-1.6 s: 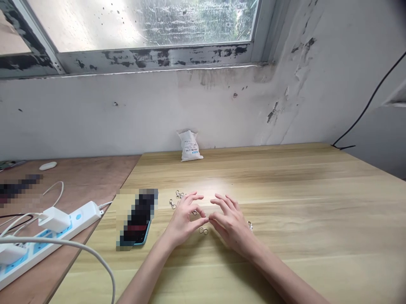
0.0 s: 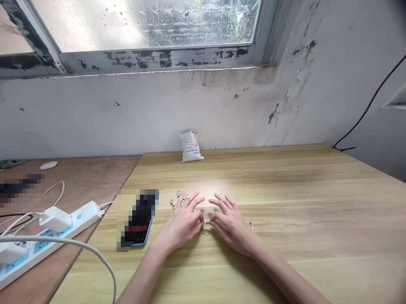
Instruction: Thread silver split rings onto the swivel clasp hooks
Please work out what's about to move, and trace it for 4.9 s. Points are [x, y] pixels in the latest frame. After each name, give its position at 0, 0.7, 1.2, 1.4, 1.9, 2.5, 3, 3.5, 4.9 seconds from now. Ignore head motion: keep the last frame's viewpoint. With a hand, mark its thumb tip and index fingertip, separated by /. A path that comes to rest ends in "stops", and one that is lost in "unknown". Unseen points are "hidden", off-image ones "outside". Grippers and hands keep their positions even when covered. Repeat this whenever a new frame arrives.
right hand: [215, 221]/[213, 224] [216, 221]/[214, 223] [216, 221]/[214, 224] [215, 221]/[214, 224] [216, 220]/[215, 223] [218, 217]/[217, 221] [217, 217]/[216, 221] [216, 219]/[214, 223] [254, 233]/[250, 232]

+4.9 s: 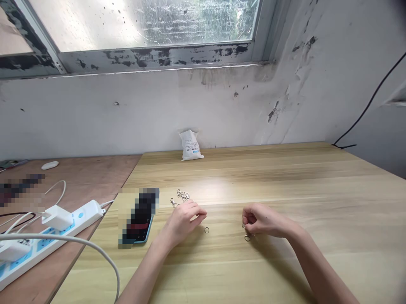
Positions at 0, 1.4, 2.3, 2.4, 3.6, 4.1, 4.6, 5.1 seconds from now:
silver swivel clasp: [244, 225] [211, 214] [211, 213] [212, 214] [212, 211] [212, 210] hidden hidden
left hand: [203, 213]/[206, 218] [205, 212]/[207, 214] [205, 214]/[207, 214] [208, 216]/[207, 215] [208, 214]/[208, 217] [207, 212]/[208, 216] [205, 219]/[207, 214] [207, 225]/[205, 225]
right hand: [254, 230]/[250, 230] [211, 217]/[208, 206] [216, 214]/[213, 215] [216, 214]/[213, 215] [212, 215]/[211, 215] [213, 215]/[209, 218] [214, 218]/[211, 221] [212, 220]/[211, 223]

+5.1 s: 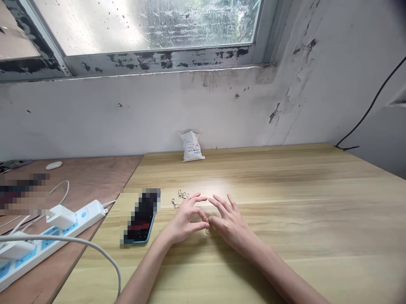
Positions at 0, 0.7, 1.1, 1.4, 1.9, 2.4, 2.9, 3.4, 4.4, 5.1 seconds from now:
silver split ring: [207, 231] [207, 231] [207, 231] [209, 230] [212, 217] [210, 218] [211, 219] [212, 219] [209, 213] [209, 214]
silver swivel clasp: [252, 236] [252, 236] [245, 236] [241, 233] [226, 222] [215, 218] [213, 220] [214, 219] [212, 213] [212, 212]
left hand: [208, 226]/[206, 226] [194, 208]/[195, 211] [208, 235]/[210, 229] [207, 231]/[209, 231] [209, 218]/[214, 220] [208, 217]/[210, 220] [210, 219]/[213, 220] [211, 219]/[212, 219] [205, 212]/[206, 216] [205, 212]/[205, 217]
right hand: [213, 221]/[212, 224] [242, 218]/[242, 223] [252, 237]/[253, 234] [252, 238]/[250, 238] [232, 222]/[228, 225] [217, 219]/[215, 222] [216, 221]/[212, 224] [215, 221]/[213, 226] [217, 213]/[211, 212] [217, 213]/[212, 213]

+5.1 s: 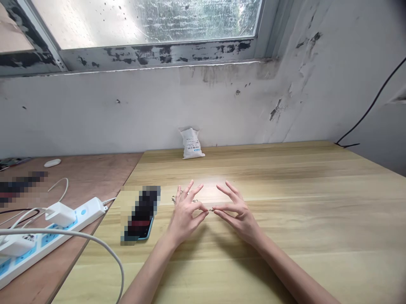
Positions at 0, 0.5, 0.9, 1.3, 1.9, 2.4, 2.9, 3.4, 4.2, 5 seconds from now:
silver swivel clasp: [212, 209] [213, 209] [214, 209] [215, 211] [213, 206] [212, 208] [211, 210] [209, 208] [212, 218] hidden
right hand: [217, 210]/[212, 210] [217, 208]/[213, 208] [218, 206]/[218, 211] [218, 207]/[220, 213] [219, 206]/[216, 208] [215, 209]/[212, 211] [216, 209]/[213, 211] [216, 209]/[213, 211] [216, 211]/[209, 209] [214, 215]/[213, 217]

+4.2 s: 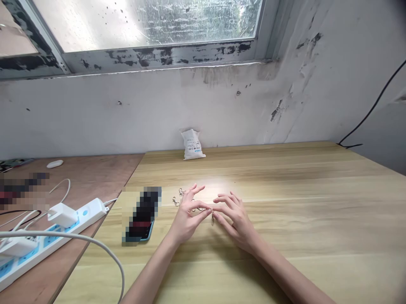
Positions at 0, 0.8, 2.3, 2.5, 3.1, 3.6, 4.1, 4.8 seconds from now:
silver split ring: [213, 212] hidden [209, 218] stops
left hand: [209, 210]/[212, 212] [211, 214]/[213, 217] [205, 214]/[205, 219] stops
right hand: [217, 212]/[209, 210] [215, 216]/[214, 218] [214, 218]/[217, 221] stops

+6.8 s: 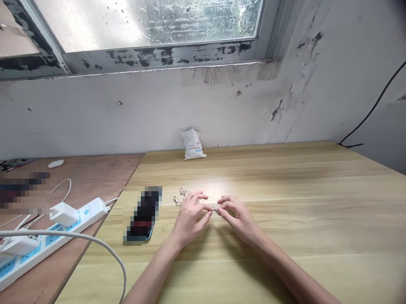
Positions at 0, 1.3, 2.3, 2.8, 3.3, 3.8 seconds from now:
silver split ring: [213, 209] hidden [213, 219] [213, 219] [214, 219] [211, 213]
silver swivel clasp: [216, 209] hidden [214, 225] [216, 226] [215, 225] [214, 213]
left hand: [209, 212]/[212, 213] [215, 219]/[214, 221] [209, 221]/[212, 223] [209, 220]/[213, 223] [209, 219]/[212, 223] [206, 216]/[208, 219]
right hand: [218, 210]/[220, 217] [216, 218]/[213, 223] [215, 218]/[211, 225] [215, 218]/[211, 226] [215, 217]/[212, 226] [217, 213]/[212, 214]

